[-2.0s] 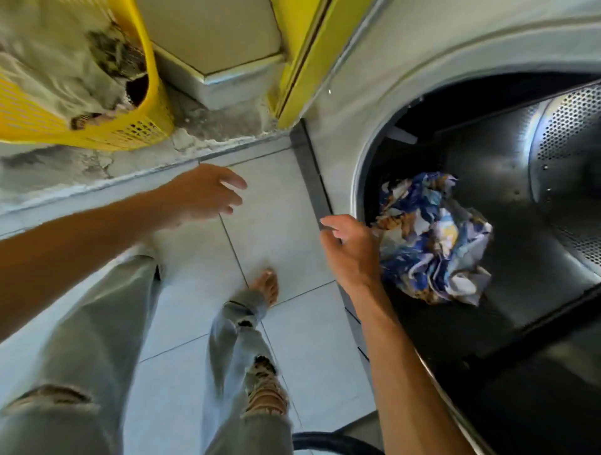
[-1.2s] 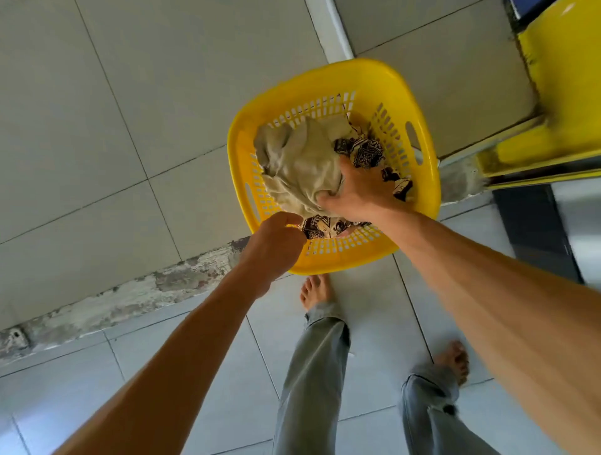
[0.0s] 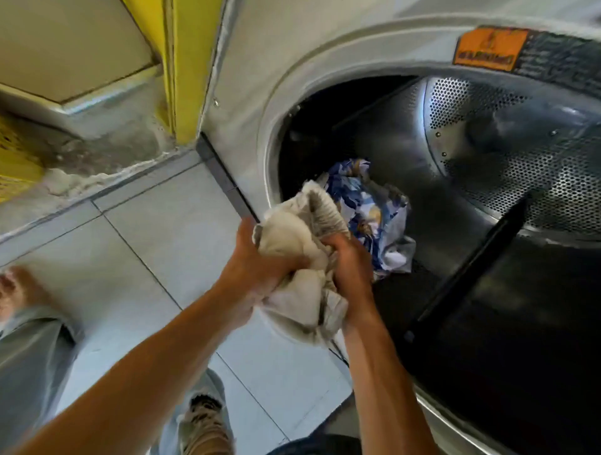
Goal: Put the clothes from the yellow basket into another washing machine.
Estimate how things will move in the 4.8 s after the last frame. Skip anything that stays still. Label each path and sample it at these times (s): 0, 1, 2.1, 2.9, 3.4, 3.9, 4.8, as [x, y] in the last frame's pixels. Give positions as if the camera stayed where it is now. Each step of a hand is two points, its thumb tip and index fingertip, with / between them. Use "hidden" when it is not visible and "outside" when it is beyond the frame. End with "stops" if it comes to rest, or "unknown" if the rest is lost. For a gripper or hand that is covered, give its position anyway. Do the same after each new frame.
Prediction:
grey-beige garment: [300, 263] [331, 199] stops
black and cream patterned garment: outside outside outside [435, 269] [383, 244] stops
left hand: [315, 256]/[264, 215] outside outside [455, 263]/[457, 227] [181, 230]/[200, 210] outside outside
right hand: [323, 242]/[315, 237] [32, 219]/[24, 195] outside unknown

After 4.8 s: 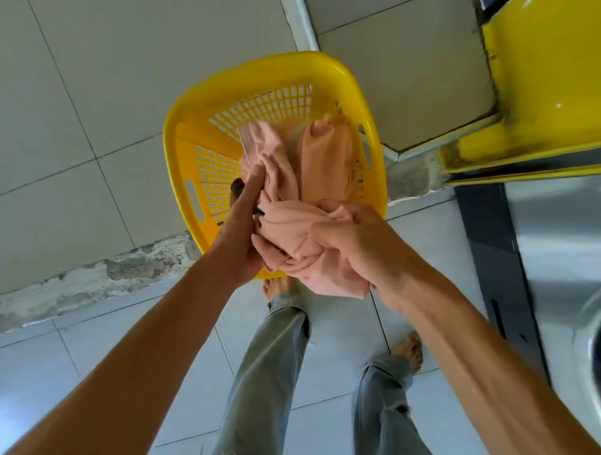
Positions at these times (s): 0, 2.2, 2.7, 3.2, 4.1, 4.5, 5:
pink garment: [300, 211] outside stops
black garment: [238, 190] [238, 190] [238, 190] [284, 191] [501, 322] outside outside
left hand: [264, 168]/[289, 178] outside [304, 250]/[305, 216] [251, 225]/[255, 211] outside outside outside
right hand: [305, 248]/[292, 239] outside [361, 248]/[356, 228] [301, 195]/[302, 180] outside outside outside

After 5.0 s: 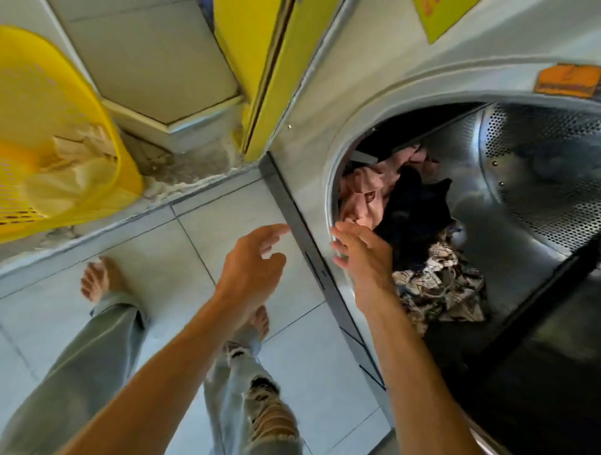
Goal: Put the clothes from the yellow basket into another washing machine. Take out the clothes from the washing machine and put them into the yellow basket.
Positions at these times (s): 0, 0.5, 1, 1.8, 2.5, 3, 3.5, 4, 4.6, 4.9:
yellow plastic laundry basket: [52, 136] [52, 136] [52, 136] [52, 136] [52, 136] [52, 136] [52, 136] [54, 177] outside outside
cream cloth: [68, 174] [68, 174] [69, 167] [166, 182] [430, 251] [406, 231] [406, 231] [406, 231] [406, 231] hidden
left hand: [278, 258]/[290, 226] [4, 182]/[24, 169] [51, 185]/[47, 191] [152, 164]/[180, 173] [412, 233]/[404, 221] [240, 242]/[242, 229] outside outside unknown
right hand: [337, 232]/[335, 226] [22, 136]/[21, 141] [81, 180]/[80, 154] [166, 193]/[158, 166] [448, 286]/[455, 269] [263, 263]/[267, 226] [78, 185]/[96, 142] [146, 214]/[140, 159] outside unknown

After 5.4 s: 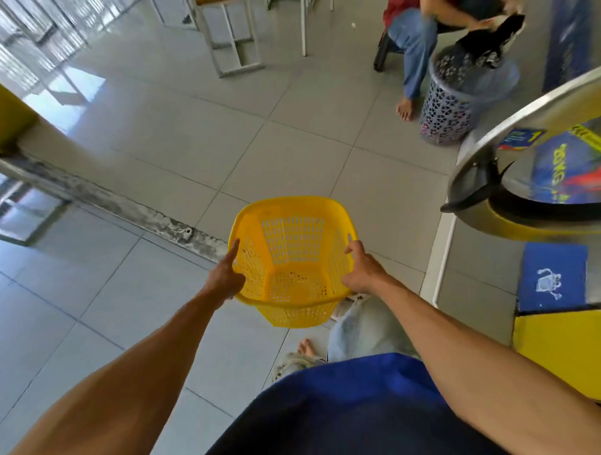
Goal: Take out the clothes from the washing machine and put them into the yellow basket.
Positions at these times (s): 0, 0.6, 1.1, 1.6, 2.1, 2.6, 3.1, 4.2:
yellow plastic laundry basket: [293, 260] [314, 163] [358, 83] [427, 58] [516, 71] [569, 79] [555, 129] [595, 129]
left hand: [235, 281]/[237, 238] [263, 171]/[268, 137] [312, 82]/[323, 58] [391, 49]/[413, 44] [487, 52]/[518, 51] [536, 63]/[566, 67] [524, 114]/[549, 125] [522, 143]/[546, 154]
right hand: [346, 280]/[344, 255] [362, 177]/[365, 153] [404, 101]/[413, 82] [452, 93]/[472, 87] [510, 116]/[542, 120] [546, 127]/[558, 134] [525, 171]/[530, 177] [516, 197]/[521, 199]

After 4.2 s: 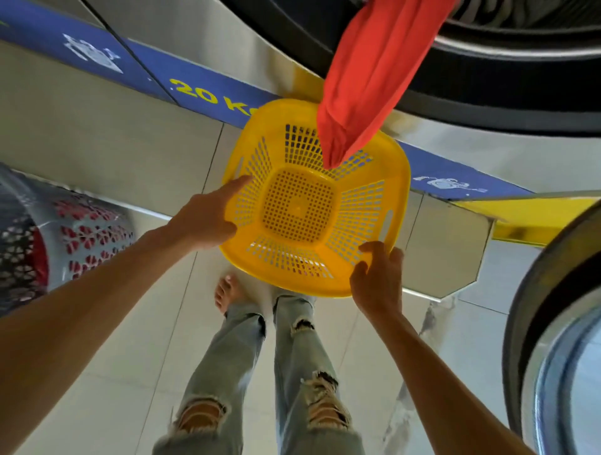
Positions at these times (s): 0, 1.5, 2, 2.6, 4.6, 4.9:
black and white striped garment: [498, 11] [498, 11] outside [406, 97] hidden hidden
dark red garment: outside outside outside outside [352, 110] [373, 101]
left hand: [227, 228]/[249, 176] [292, 152]/[291, 131] [355, 31]/[356, 14] [369, 162]/[402, 140] [352, 121]/[356, 83] [319, 230]/[314, 211]
right hand: [367, 264]/[362, 248] [490, 4]/outside outside [407, 62]/[444, 33] [355, 169]/[342, 149] [354, 154]/[355, 153]

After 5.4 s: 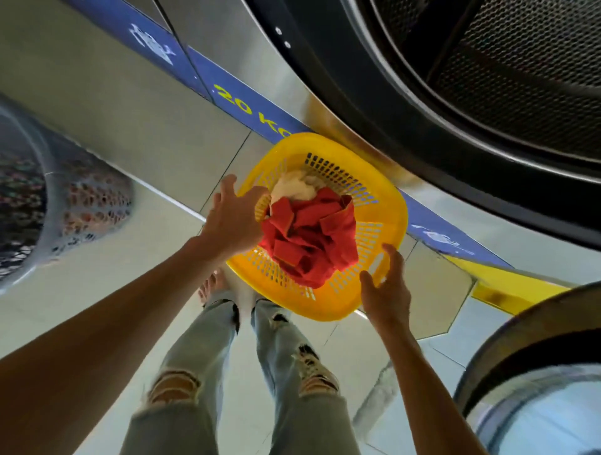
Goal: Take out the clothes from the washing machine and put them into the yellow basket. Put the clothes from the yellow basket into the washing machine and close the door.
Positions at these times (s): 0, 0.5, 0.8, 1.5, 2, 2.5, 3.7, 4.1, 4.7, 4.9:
yellow plastic laundry basket: [316, 226] [297, 273] outside outside outside outside outside outside outside outside
dark red garment: [310, 235] [285, 295] outside outside outside outside outside outside outside outside
left hand: [251, 226]/[265, 193] [191, 270]/[238, 217] outside/[80, 288] outside outside outside outside outside outside outside
right hand: [364, 275]/[378, 246] [372, 332]/[374, 279] outside/[371, 431] outside outside outside outside outside outside outside

